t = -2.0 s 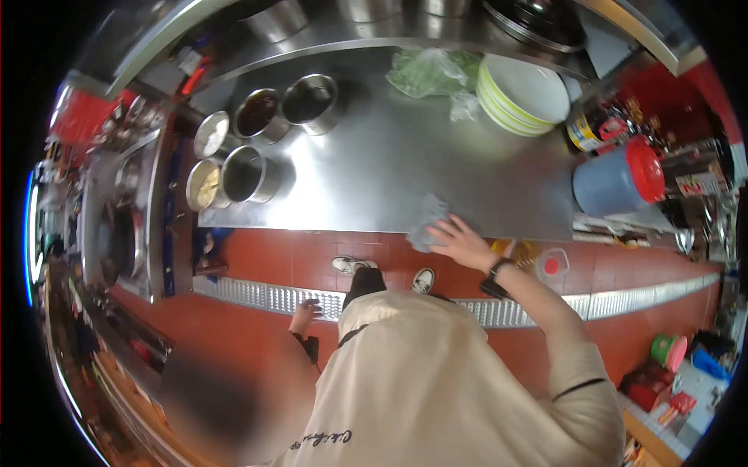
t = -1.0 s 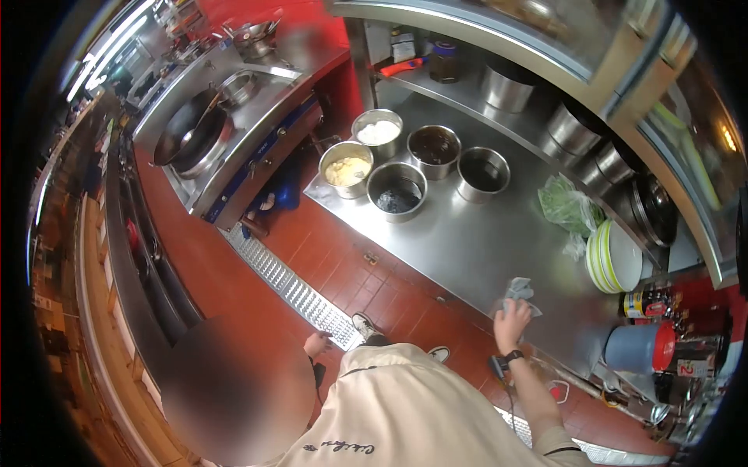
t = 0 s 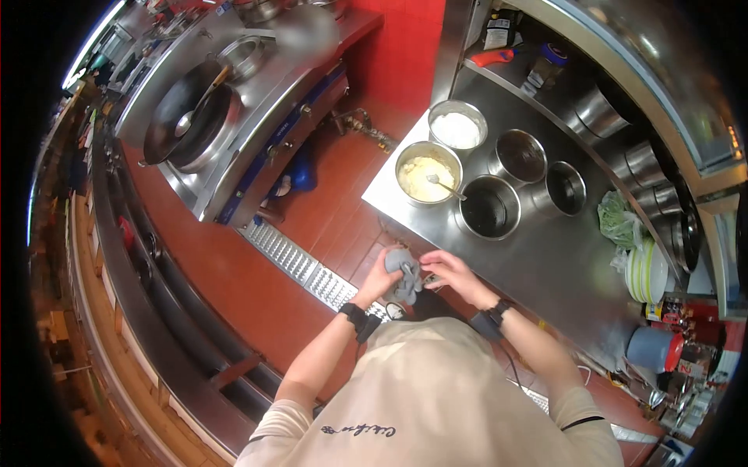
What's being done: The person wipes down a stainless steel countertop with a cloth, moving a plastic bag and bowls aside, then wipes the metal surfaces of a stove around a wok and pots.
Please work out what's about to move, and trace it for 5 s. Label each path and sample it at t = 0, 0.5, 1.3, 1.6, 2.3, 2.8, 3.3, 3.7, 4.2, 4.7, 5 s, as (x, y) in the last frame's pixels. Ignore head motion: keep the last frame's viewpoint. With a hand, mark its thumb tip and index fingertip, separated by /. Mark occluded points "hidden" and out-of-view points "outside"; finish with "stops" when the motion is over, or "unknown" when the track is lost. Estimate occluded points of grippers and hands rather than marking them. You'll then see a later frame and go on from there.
grey cleaning cloth: (403, 273) (384, 195) (391, 161) (416, 131) (406, 145) (420, 227) (521, 261) (552, 245) (556, 232) (590, 286) (666, 235)
left hand: (401, 272)/(397, 243) (381, 216)/(381, 183) (382, 177)/(399, 156) (404, 137)/(422, 121) (391, 158)/(407, 145) (423, 248)/(421, 232) (517, 276)/(527, 262) (557, 258)/(552, 239) (524, 275)/(529, 270) (504, 284)/(513, 276) (506, 282)/(513, 276)
right hand: (432, 266)/(426, 259) (496, 267)/(489, 264) (508, 257)/(510, 260) (508, 255)/(511, 261) (505, 256)/(511, 260) (511, 260)/(512, 260) (544, 259)/(539, 262) (560, 258)/(568, 240) (545, 243)/(558, 222) (594, 283)/(597, 276) (671, 235)/(675, 230)

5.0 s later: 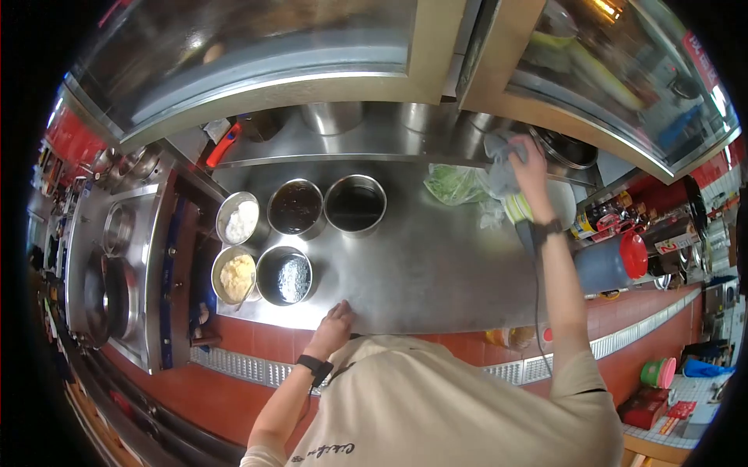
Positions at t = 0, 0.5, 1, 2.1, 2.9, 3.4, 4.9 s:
grey cleaning cloth: (501, 161) (372, 147) (321, 153) (363, 279) (552, 294) (410, 307) (545, 319)
left hand: (346, 324)/(353, 315) (347, 328)/(351, 320) (346, 323)/(351, 318) (326, 358)/(328, 353) (308, 372)/(312, 371) (308, 432)/(312, 430) (413, 428)/(412, 422)
right hand: (508, 156)/(510, 146) (362, 153)/(360, 143) (321, 149)/(318, 138) (352, 296)/(347, 283) (544, 292)/(552, 283) (395, 322)/(393, 308) (553, 334)/(547, 335)

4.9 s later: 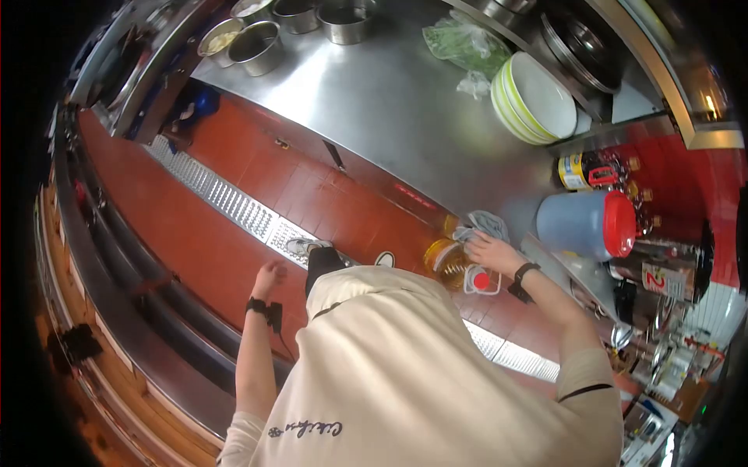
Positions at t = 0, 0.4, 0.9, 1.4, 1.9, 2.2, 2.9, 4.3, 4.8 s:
grey cleaning cloth: (482, 230) (420, 193) (279, 119) (253, 110) (204, 104) (191, 139) (174, 77) (162, 36) (147, 54)
left hand: (277, 266)/(283, 262) (276, 284)/(283, 278) (260, 326)/(265, 323) (219, 297)/(224, 293) (171, 247)/(176, 244) (154, 241)/(160, 239) (148, 180)/(153, 185) (127, 104)/(117, 117) (128, 107)/(117, 121)
right hand: (481, 256)/(474, 252) (412, 209)/(394, 203) (275, 128)/(259, 126) (250, 120)/(240, 121) (207, 109)/(201, 107) (188, 128)/(187, 126) (170, 75)/(172, 73) (170, 27)/(163, 31) (151, 55)/(144, 57)

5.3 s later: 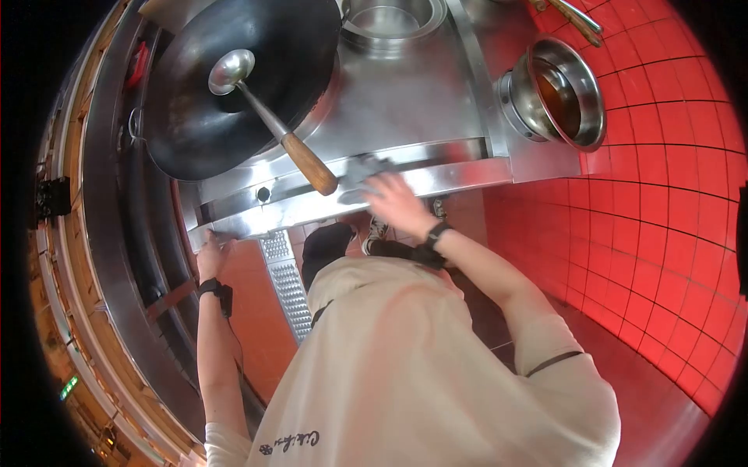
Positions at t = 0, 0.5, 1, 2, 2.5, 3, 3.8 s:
grey cleaning cloth: (365, 177) (484, 162) (350, 176) (433, 165) (347, 186) (487, 167) (301, 203)
right hand: (377, 204)/(369, 193) (486, 171)/(485, 158) (356, 216)/(343, 195) (441, 192)/(432, 170) (358, 214)/(343, 196) (499, 181)/(488, 164) (310, 220)/(297, 212)

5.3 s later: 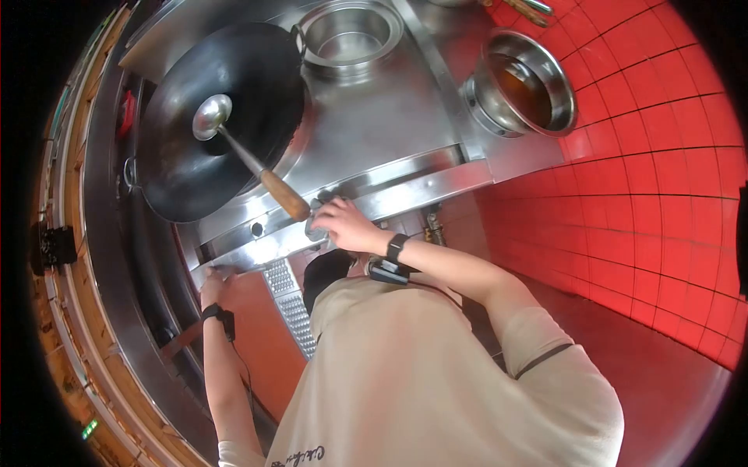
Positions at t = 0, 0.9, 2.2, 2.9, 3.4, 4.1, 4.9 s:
grey cleaning cloth: (321, 218) (467, 167) (402, 188) (272, 235) (225, 254) (187, 278) (187, 242)
left hand: (233, 275)/(211, 268) (233, 277)/(207, 267) (239, 274)/(209, 268) (190, 294)/(191, 285) (185, 294)/(190, 286) (181, 278)/(179, 265) (192, 243)/(167, 228)
right hand: (332, 236)/(315, 228) (470, 180)/(467, 164) (402, 203)/(396, 184) (280, 247)/(268, 233) (234, 262)/(223, 249) (184, 277)/(177, 267) (323, 270)/(312, 243)

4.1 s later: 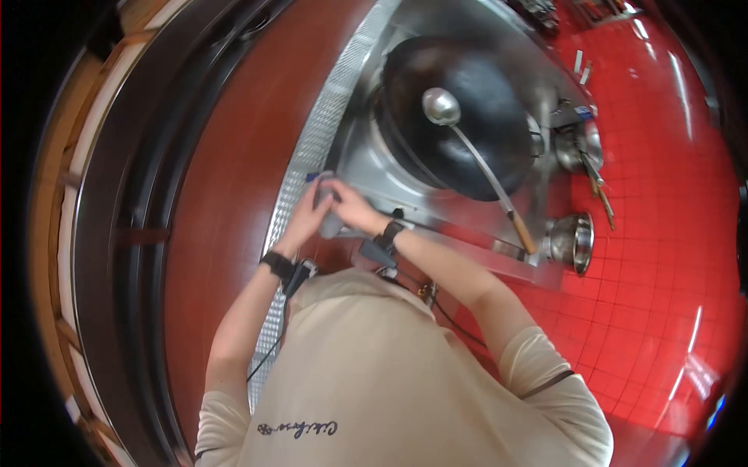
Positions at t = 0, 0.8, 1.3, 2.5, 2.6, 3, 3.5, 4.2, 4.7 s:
grey cleaning cloth: (327, 201) (341, 168) (333, 113) (332, 150) (333, 146) (319, 159) (319, 179) (486, 253) (473, 262)
left hand: (330, 197)/(316, 179) (345, 174)/(335, 135) (353, 111)/(354, 92) (345, 157)/(336, 147) (345, 151)/(337, 142) (331, 160)/(322, 155) (336, 177)/(324, 176) (474, 263)/(487, 248) (462, 266)/(478, 251)
right hand: (328, 198)/(323, 180) (460, 281)/(469, 260) (438, 275)/(457, 252) (449, 280)/(453, 258) (448, 280)/(452, 257) (455, 285)/(453, 259) (447, 284)/(453, 260) (437, 304)/(441, 298) (421, 329)/(419, 327)

